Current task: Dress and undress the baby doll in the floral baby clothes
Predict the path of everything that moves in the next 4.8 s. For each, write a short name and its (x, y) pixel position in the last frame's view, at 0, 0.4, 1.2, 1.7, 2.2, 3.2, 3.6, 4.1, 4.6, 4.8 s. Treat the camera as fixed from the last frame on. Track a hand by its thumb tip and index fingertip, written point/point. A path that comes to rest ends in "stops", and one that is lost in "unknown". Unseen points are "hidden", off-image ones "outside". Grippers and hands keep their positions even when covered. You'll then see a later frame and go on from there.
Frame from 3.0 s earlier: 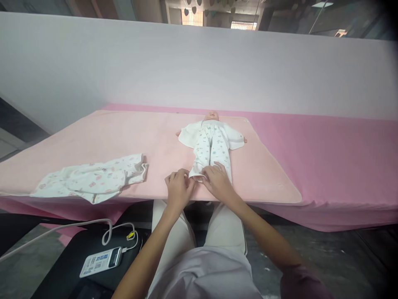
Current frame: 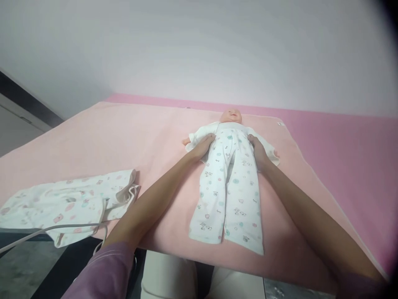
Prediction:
white floral baby pants: (229, 179) (234, 197) stops
white floral baby shirt: (231, 131) (232, 131) (233, 136) (232, 138) stops
left hand: (216, 135)/(212, 143) (213, 135)/(212, 136) (220, 132)/(221, 130) (207, 159)/(208, 150) (221, 137)/(215, 142) (235, 138)/(230, 140) (239, 141)/(223, 142) (239, 141)/(225, 144) (239, 143)/(229, 147) (239, 142)/(232, 146)

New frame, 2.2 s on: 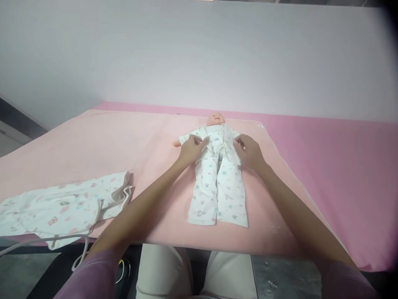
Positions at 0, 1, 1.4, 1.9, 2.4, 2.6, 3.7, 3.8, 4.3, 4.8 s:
left hand: (208, 139)/(203, 144) (219, 139)/(216, 142) (223, 142)/(209, 143) (222, 142)/(211, 145) (223, 144)/(214, 148) (223, 143)/(218, 146) (219, 145)/(214, 146) (219, 145)/(214, 147) (220, 143)/(220, 143) (218, 144)/(218, 144)
right hand: (234, 143)/(236, 148) (221, 145)/(227, 145) (225, 139)/(225, 141) (223, 141)/(223, 141) (219, 144)/(224, 142) (218, 145)/(226, 141) (224, 144)/(225, 142) (224, 144)/(225, 142) (222, 143)/(224, 142) (219, 144)/(223, 141)

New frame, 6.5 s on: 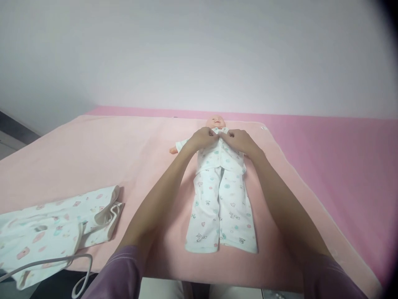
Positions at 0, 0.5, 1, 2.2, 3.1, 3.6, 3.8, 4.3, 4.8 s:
left hand: (221, 138)/(211, 140) (224, 134)/(211, 139) (222, 135)/(218, 141) (221, 137)/(221, 139) (222, 136)/(217, 136) (224, 135)/(215, 132) (225, 134)/(214, 132) (216, 130)/(216, 128) (217, 128)/(220, 129)
right hand: (218, 133)/(235, 140) (226, 133)/(229, 140) (224, 138)/(224, 137) (222, 138)/(225, 136) (218, 140)/(224, 138) (220, 136)/(226, 139) (222, 135)/(225, 139) (223, 132)/(223, 130) (219, 128)/(222, 128)

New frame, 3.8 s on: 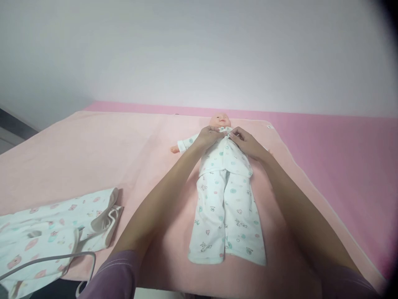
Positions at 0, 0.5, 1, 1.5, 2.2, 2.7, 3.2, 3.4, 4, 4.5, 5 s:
left hand: (230, 134)/(219, 132) (221, 129)/(221, 128) (222, 127)/(225, 128) (225, 127)/(225, 129) (225, 127)/(223, 129) (222, 129)/(223, 132) (223, 131)/(211, 130) (222, 130)/(212, 130) (183, 150)/(182, 142) (182, 154)/(180, 140) (184, 155)/(183, 140)
right hand: (228, 135)/(231, 140) (228, 131)/(228, 129) (224, 127)/(227, 128) (223, 131)/(227, 128) (223, 135)/(225, 130) (224, 131)/(225, 129) (224, 130)/(227, 130) (227, 129)/(231, 130) (257, 161)/(257, 156) (261, 157)/(265, 147) (263, 159)/(266, 149)

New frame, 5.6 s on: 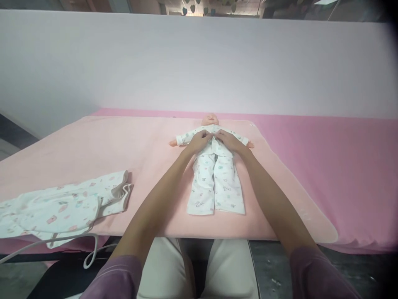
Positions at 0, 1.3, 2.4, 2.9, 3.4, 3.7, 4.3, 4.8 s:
right hand: (215, 134)/(219, 141) (213, 128)/(218, 133) stops

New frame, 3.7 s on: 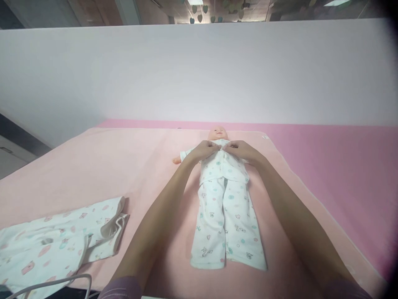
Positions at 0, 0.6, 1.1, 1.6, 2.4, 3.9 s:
left hand: (223, 148)/(209, 152) (222, 146)/(212, 151) (223, 146)/(213, 152) (221, 144)/(215, 150) (220, 140)/(214, 145) (220, 181)/(217, 171)
right hand: (222, 150)/(226, 153) (224, 149)/(226, 149) (225, 149)/(226, 149) (226, 145)/(227, 146) (221, 141)/(223, 141) (232, 184)/(231, 175)

